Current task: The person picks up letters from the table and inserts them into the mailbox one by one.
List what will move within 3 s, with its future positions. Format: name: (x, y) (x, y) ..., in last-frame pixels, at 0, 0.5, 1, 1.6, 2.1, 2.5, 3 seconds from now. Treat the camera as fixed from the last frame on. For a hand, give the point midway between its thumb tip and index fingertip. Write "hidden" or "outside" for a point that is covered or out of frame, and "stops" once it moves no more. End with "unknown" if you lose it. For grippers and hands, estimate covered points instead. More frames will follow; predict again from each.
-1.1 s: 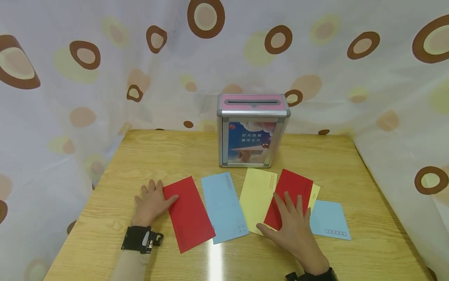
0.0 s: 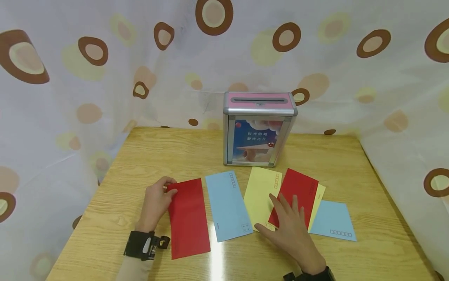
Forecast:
red envelope: (188, 217) (213, 214) (233, 211) (242, 200) (248, 193) (252, 169) (258, 126)
left hand: (184, 185) (208, 180) (227, 181) (236, 183) (240, 191) (242, 173) (243, 137)
right hand: (266, 208) (255, 208) (248, 204) (260, 201) (267, 188) (277, 161) (288, 116)

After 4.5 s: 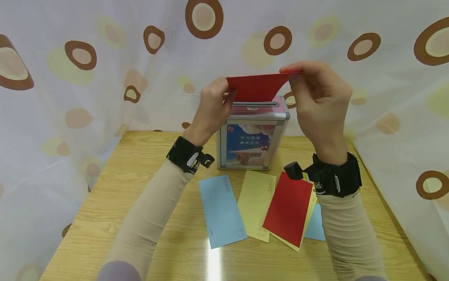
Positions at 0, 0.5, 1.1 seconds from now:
left hand: (244, 89) (245, 91) (249, 76)

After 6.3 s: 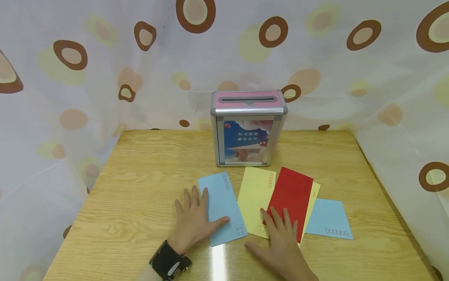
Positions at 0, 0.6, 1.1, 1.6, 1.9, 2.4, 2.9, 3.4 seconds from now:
light blue envelope: (222, 208) (222, 209) (218, 213) (212, 212) (213, 216) (221, 225) (227, 229) (237, 225)
left hand: (222, 201) (214, 182) (208, 190) (210, 190) (215, 188) (226, 192) (232, 196) (235, 201)
right hand: (257, 222) (262, 223) (262, 223) (260, 223) (261, 222) (256, 206) (256, 207) (261, 198)

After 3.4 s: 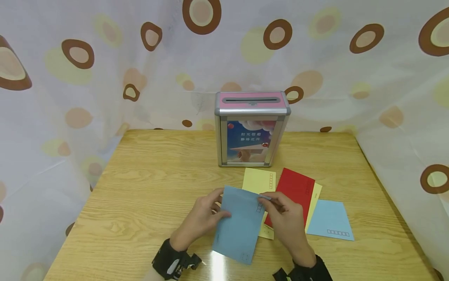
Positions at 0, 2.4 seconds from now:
light blue envelope: (240, 223) (263, 74)
left hand: (237, 201) (241, 87)
right hand: (263, 198) (308, 59)

